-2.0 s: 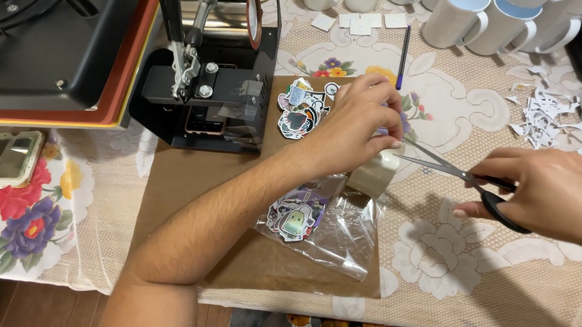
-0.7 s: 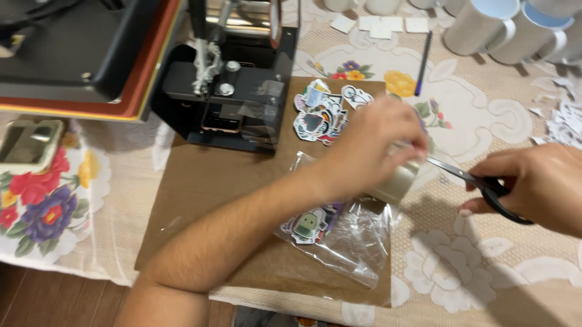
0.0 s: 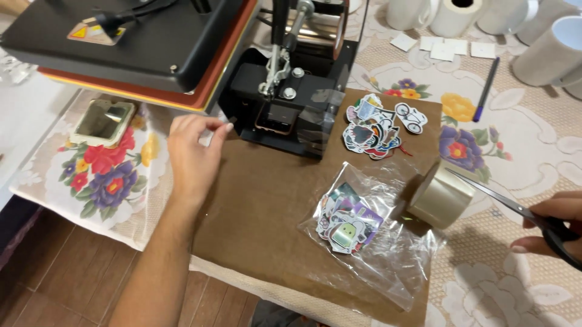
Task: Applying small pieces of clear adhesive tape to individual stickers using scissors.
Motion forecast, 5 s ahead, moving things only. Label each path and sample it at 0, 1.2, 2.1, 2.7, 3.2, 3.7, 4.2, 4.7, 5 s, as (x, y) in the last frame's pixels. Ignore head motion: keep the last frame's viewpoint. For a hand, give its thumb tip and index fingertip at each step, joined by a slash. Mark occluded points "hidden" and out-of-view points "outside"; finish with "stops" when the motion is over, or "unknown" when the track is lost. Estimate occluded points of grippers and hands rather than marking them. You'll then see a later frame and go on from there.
black-handled scissors: (527, 214) (524, 216) (539, 226) (477, 194) (538, 212) (483, 225) (570, 242) (560, 217) (556, 219)
roll of clear tape: (439, 195) (439, 195) (441, 200) (459, 193) (459, 216) (445, 207) (445, 211) stops
small piece of clear tape: (227, 124) (237, 114) stops
left hand: (230, 124)/(224, 129) (425, 197)/(435, 156) (474, 181)/(468, 177) (498, 171)/(486, 169) (497, 176)/(490, 172) (511, 174)/(502, 172) (518, 182)/(504, 179) stops
right hand: (514, 248)/(526, 223) (508, 239)/(529, 218) (483, 236)/(515, 219) (445, 180)/(460, 194) (483, 236)/(499, 219) (432, 231)/(462, 231) (546, 290)/(565, 261) (539, 264)/(560, 236) (537, 265)/(553, 237)

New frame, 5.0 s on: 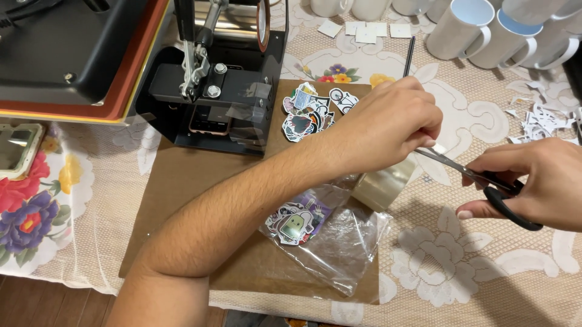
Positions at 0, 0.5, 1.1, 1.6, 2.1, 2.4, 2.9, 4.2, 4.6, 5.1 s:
black-handled scissors: (470, 174) (476, 177) (462, 175) (459, 173) (460, 176) (461, 168) (475, 155) (460, 163) stops
roll of clear tape: (383, 184) (384, 185) (383, 179) (383, 179) (383, 179) (383, 179) (382, 184) (385, 184) (385, 183) (389, 173)
small piece of clear tape: hidden (429, 143) (265, 73) (263, 75) (265, 70) stops
small piece of clear tape: hidden hidden hidden hidden hidden hidden hidden hidden (413, 147) (268, 148)
left hand: (434, 143)/(424, 144) (434, 139)/(426, 139) (270, 75)/(257, 71) (269, 80)/(254, 64) (298, 75)/(281, 43) (403, 168)/(404, 139) (406, 157)/(405, 152) (406, 134)/(403, 147) (410, 132)/(404, 141) (270, 163)/(265, 138)
right hand: (461, 216)/(470, 190) (468, 217)/(470, 189) (455, 214)/(456, 184) (458, 213)/(455, 183) (455, 213)/(456, 182) (456, 190)/(465, 166) (498, 151)/(495, 145) (458, 196)/(456, 170) (461, 197)/(458, 172) (462, 195)/(457, 166)

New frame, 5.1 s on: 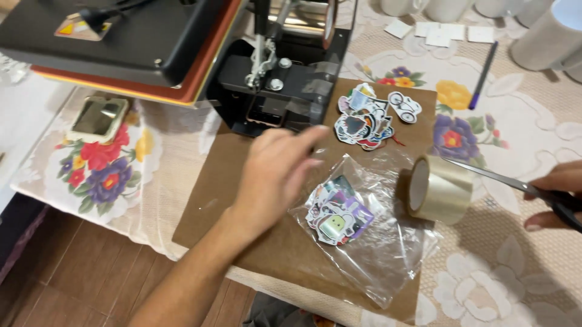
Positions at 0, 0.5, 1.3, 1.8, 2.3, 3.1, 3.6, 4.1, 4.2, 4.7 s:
black-handled scissors: (531, 190) (538, 190) (531, 189) (532, 178) (564, 161) (454, 233) (443, 239) (441, 238) (439, 238) (441, 243)
roll of clear tape: (439, 189) (439, 189) (439, 189) (435, 192) (431, 187) (467, 184) (477, 189) (476, 185) (473, 186) (472, 189)
small piece of clear tape: (318, 145) (209, 109) (209, 104) (209, 104) hidden hidden hidden hidden hidden hidden
left hand: (317, 161)/(317, 135) (224, 119)/(199, 112) (266, 133)/(237, 133) (460, 170)/(464, 160) (462, 159)/(459, 157) (452, 178)/(473, 159) (457, 216)/(475, 191) (472, 210)/(458, 193) (465, 197)/(461, 192) (464, 186)/(465, 193)
right hand: (527, 228)/(525, 194) (535, 230)/(533, 182) (527, 222)/(530, 192) (534, 190)/(540, 177) (535, 181)/(558, 168) (463, 223)/(455, 224) (460, 230)/(457, 233) (458, 230)/(455, 229) (460, 231)/(455, 231) (467, 236)/(454, 234)

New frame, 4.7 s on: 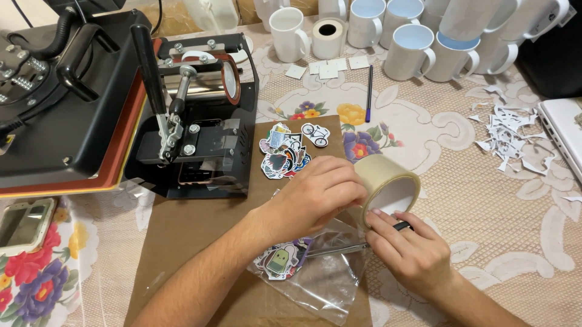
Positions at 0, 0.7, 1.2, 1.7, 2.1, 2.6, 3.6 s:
black-handled scissors: (362, 246) (386, 245) (402, 228) (403, 194) (441, 206) (466, 196) (451, 178)
roll of clear tape: (387, 188) (369, 196) (364, 200) (367, 206) (369, 211) (367, 206) (372, 207)
left hand: (353, 195)/(358, 200) (349, 196)/(355, 194) (354, 181)/(360, 172) (402, 198)/(409, 203) (380, 177)/(417, 155) (422, 151)/(402, 150) (403, 167)/(416, 146)
right hand: (376, 235)/(371, 235) (373, 237)/(376, 238) (369, 234)/(394, 235) (386, 211)/(397, 213) (408, 222)/(418, 208) (473, 239)/(462, 196) (457, 219)/(442, 180)

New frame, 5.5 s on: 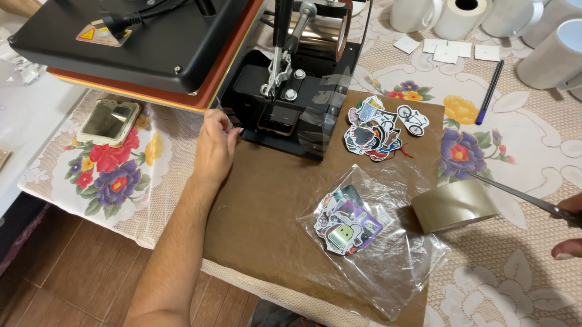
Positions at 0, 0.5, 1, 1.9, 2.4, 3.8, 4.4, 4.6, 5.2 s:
black-handled scissors: hidden (559, 212) (557, 219) outside (561, 250) (567, 244) (574, 261) (561, 247) (562, 242)
roll of clear tape: (454, 205) (454, 205) (454, 205) (454, 210) (456, 214) (458, 215) (458, 215) (457, 213) (463, 214)
left hand: (235, 127)/(225, 126) (248, 129)/(223, 123) (465, 217)/(510, 174) (501, 201)/(496, 192) (526, 194)/(510, 187) (493, 194)/outside (497, 186)/outside (498, 181)/(581, 148) (501, 177)/(578, 146)

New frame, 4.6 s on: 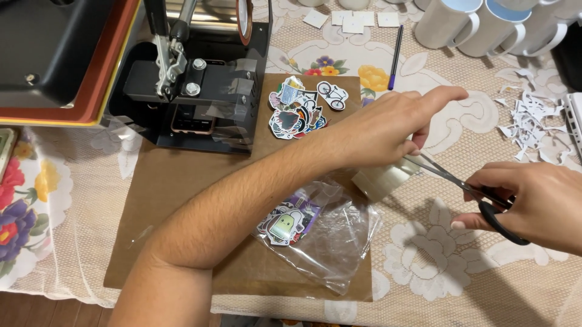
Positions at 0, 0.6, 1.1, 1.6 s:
left hand: (410, 141)/(466, 98) (411, 137)/(463, 97) (408, 135)/(462, 97) (393, 154)/(422, 72)
right hand: (454, 223)/(474, 203) (451, 216)/(469, 196) (456, 214)/(473, 195) (453, 207)/(466, 186)

